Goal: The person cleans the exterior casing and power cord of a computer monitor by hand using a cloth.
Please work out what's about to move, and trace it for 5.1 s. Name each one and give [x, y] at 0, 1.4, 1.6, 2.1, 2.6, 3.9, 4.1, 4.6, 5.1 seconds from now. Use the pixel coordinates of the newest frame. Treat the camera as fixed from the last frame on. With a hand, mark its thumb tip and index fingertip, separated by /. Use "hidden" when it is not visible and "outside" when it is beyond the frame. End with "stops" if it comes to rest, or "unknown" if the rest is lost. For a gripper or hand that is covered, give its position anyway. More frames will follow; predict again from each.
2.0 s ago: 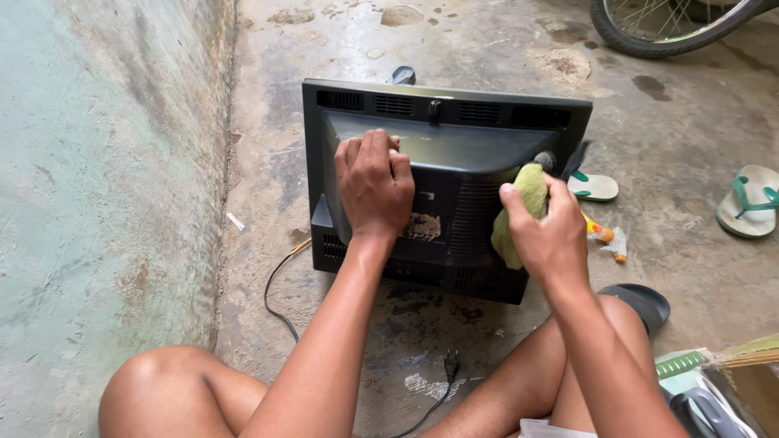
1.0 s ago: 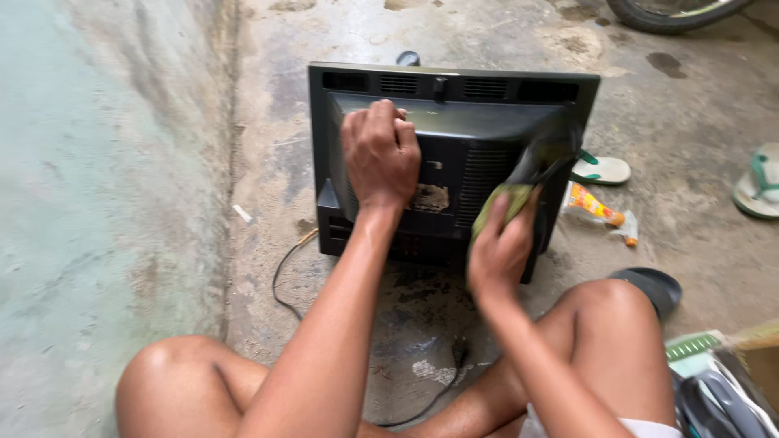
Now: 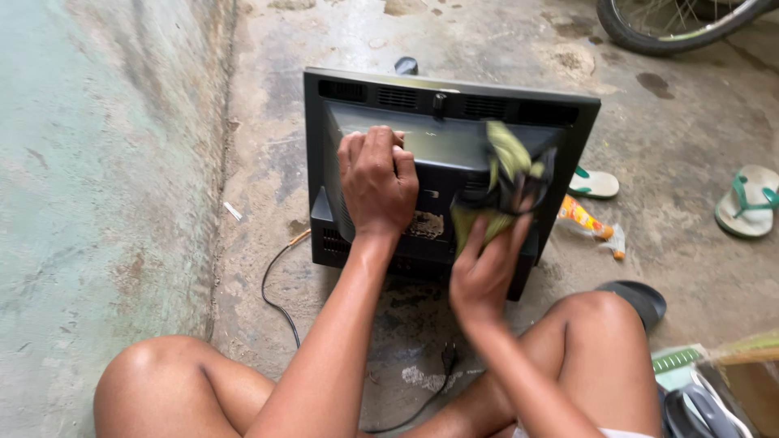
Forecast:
black and silver CRT monitor: [441, 179] [449, 186] [450, 189] [444, 197] [448, 190] [444, 192] [445, 187] stops
green and dark grey cloth: [502, 185] [528, 149] [515, 163] [527, 137] [509, 169] [509, 172] [508, 234] [510, 239] [528, 231]
left hand: [396, 147]/[399, 146] [402, 138]/[406, 144] [400, 144]/[404, 148] [409, 144]/[406, 155] [413, 151]/[411, 152] [406, 156]/[410, 157] [405, 162]/[409, 159] [406, 160]/[408, 160] [403, 154]/[408, 156]
right hand: [483, 217]/[515, 186] [509, 173]/[548, 147] [511, 181]/[546, 152] [515, 140]/[524, 140] [475, 174]/[513, 168] [505, 185]/[518, 175] [477, 232]/[498, 222] [482, 243]/[498, 230] [500, 236]/[501, 226]

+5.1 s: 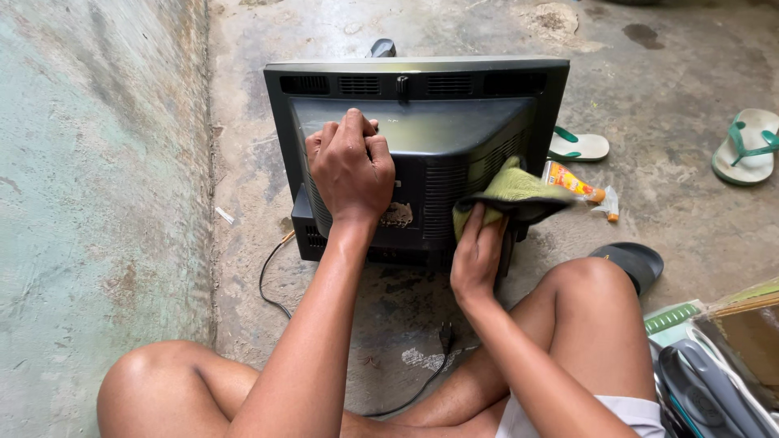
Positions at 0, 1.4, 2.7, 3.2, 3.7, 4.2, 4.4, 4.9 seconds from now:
black and silver CRT monitor: [411, 161] [411, 163] [404, 154] [389, 162] [392, 173] [419, 177] [426, 179] [434, 169]
green and dark grey cloth: [509, 201] [538, 136] [507, 176] [517, 189] [516, 151] [515, 183] [496, 163] [487, 135]
left hand: [367, 134]/[373, 135] [369, 132]/[374, 130] [378, 117]/[378, 123] [374, 123]/[372, 125] [371, 137]/[369, 140] [364, 149]/[372, 131] [358, 159]/[370, 148] [357, 163]/[371, 162]
right hand: [479, 209]/[483, 198] [524, 141]/[523, 139] [490, 191]/[476, 197] [508, 178]/[494, 172] [490, 184]/[495, 172] [486, 182]/[477, 200] [475, 184]/[454, 218] [472, 169]/[503, 144]

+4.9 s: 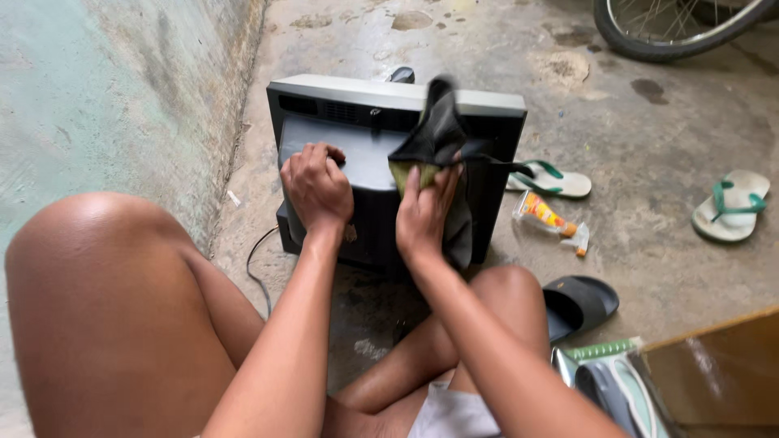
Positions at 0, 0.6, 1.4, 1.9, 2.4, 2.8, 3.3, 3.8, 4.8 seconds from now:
black and silver CRT monitor: [389, 173] [362, 171] [348, 171] [368, 162] [374, 161] [375, 168] [385, 169] [379, 171] [371, 159]
green and dark grey cloth: [432, 148] [412, 163] [433, 193] [458, 171] [457, 178] [479, 162] [469, 167] [478, 153] [457, 193]
left hand: [324, 159]/[339, 161] [319, 157]/[332, 156] [331, 143]/[332, 141] [337, 148]/[342, 151] [339, 142]/[350, 146] [342, 133]/[352, 143] [360, 103]/[364, 116] [357, 103]/[361, 116] [351, 107]/[353, 119]
right hand: [414, 173]/[449, 159] [401, 189]/[429, 166] [409, 190]/[471, 199] [435, 186]/[442, 195] [443, 195]/[451, 181] [473, 150]/[468, 147] [480, 151]/[462, 169] [468, 143]/[455, 162] [459, 159]/[441, 155]

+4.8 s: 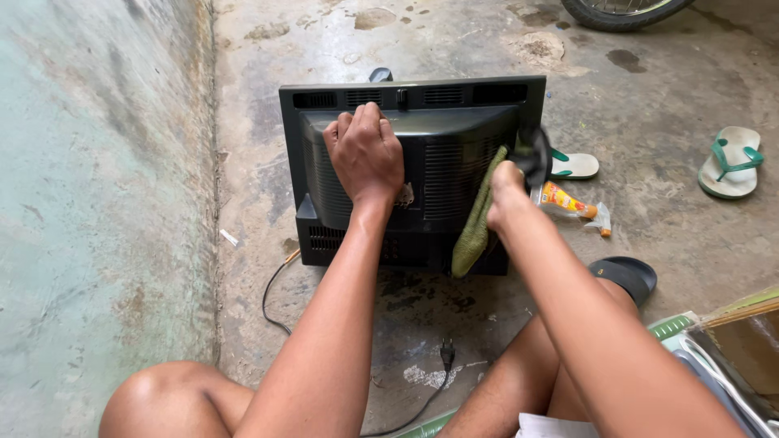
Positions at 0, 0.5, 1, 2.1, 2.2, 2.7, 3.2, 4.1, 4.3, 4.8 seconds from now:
black and silver CRT monitor: [409, 173] [411, 174] [415, 176] [412, 174] [417, 173] [420, 166] [410, 162] [379, 171] [380, 182] [378, 196]
green and dark grey cloth: [493, 195] [504, 121] [508, 185] [516, 212] [516, 218] [513, 219] [525, 160] [432, 119] [426, 130] [323, 158]
left hand: [381, 116]/[382, 130] [382, 123]/[387, 134] [385, 123]/[388, 135] [384, 118]/[386, 131] [386, 120]/[389, 129] [401, 111]/[391, 106] [402, 105]/[390, 101] [392, 147]/[368, 136] [403, 179]/[373, 167] [392, 194]/[300, 179]
right hand: [491, 158]/[468, 155] [500, 128]/[487, 136] [509, 162]/[521, 167] [496, 223]/[506, 213] [507, 208]/[518, 212] [503, 219]/[537, 194] [535, 163]/[539, 136] [425, 122]/[434, 114] [414, 135]/[410, 122] [317, 165]/[310, 148]

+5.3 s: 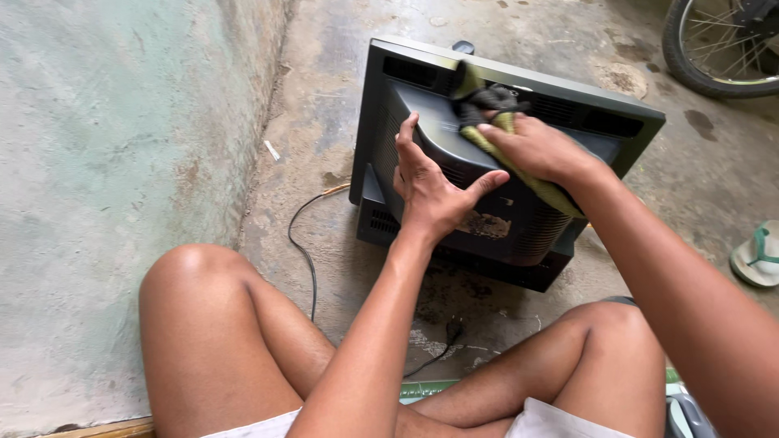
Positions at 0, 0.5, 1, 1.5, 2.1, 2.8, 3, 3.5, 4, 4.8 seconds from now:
black and silver CRT monitor: [489, 168] [518, 161] [519, 165] [514, 159] [511, 173] [498, 166] [491, 165] [479, 181] [487, 167] [475, 137]
green and dark grey cloth: [499, 124] [584, 167] [529, 159] [582, 152] [538, 237] [534, 233] [511, 238] [443, 255] [594, 221] [554, 169]
left hand: [505, 177]/[416, 115] [522, 139]/[491, 120] [470, 93]/[498, 114] [494, 110]/[496, 121] [430, 166]/[387, 165] [420, 176]/[420, 176] [406, 171]/[394, 164] [365, 164]/[337, 153] [413, 195]/[333, 192] [492, 184]/[467, 156]
right hand: [478, 134]/[481, 122] [572, 179]/[608, 152] [495, 174]/[520, 145] [589, 126]/[598, 138] [556, 190]/[535, 203] [465, 222]/[540, 195] [445, 232]/[526, 202] [410, 272]/[442, 230] [548, 270]/[590, 208] [547, 119]/[575, 108]

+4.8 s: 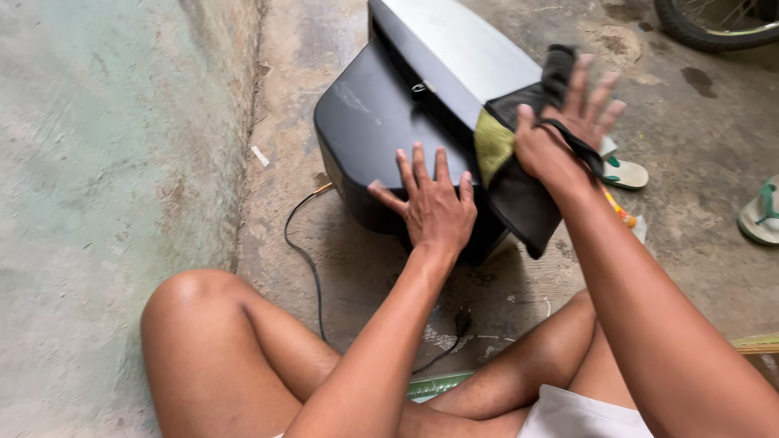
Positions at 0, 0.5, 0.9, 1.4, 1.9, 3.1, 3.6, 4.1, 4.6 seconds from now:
black and silver CRT monitor: [444, 128] [435, 130] [429, 136] [387, 145] [379, 156] [386, 149] [399, 164] [387, 150] [376, 142]
green and dark grey cloth: [529, 152] [563, 163] [543, 174] [457, 204] [447, 186] [447, 130] [428, 76] [456, 103] [443, 195]
left hand: [466, 175]/[437, 149] [502, 172]/[468, 148] [501, 180]/[462, 156] [396, 184]/[362, 164] [388, 175]/[375, 150] [378, 133]/[379, 114] [392, 121]/[380, 87] [396, 123]/[386, 100] [344, 213]/[322, 196]
right hand: [516, 102]/[545, 87] [569, 104]/[567, 141] [546, 139]/[568, 173] [480, 166]/[492, 204] [430, 165]/[448, 130] [416, 116]/[422, 84] [396, 54]/[407, 34] [435, 74]/[454, 51] [423, 212]/[444, 178]

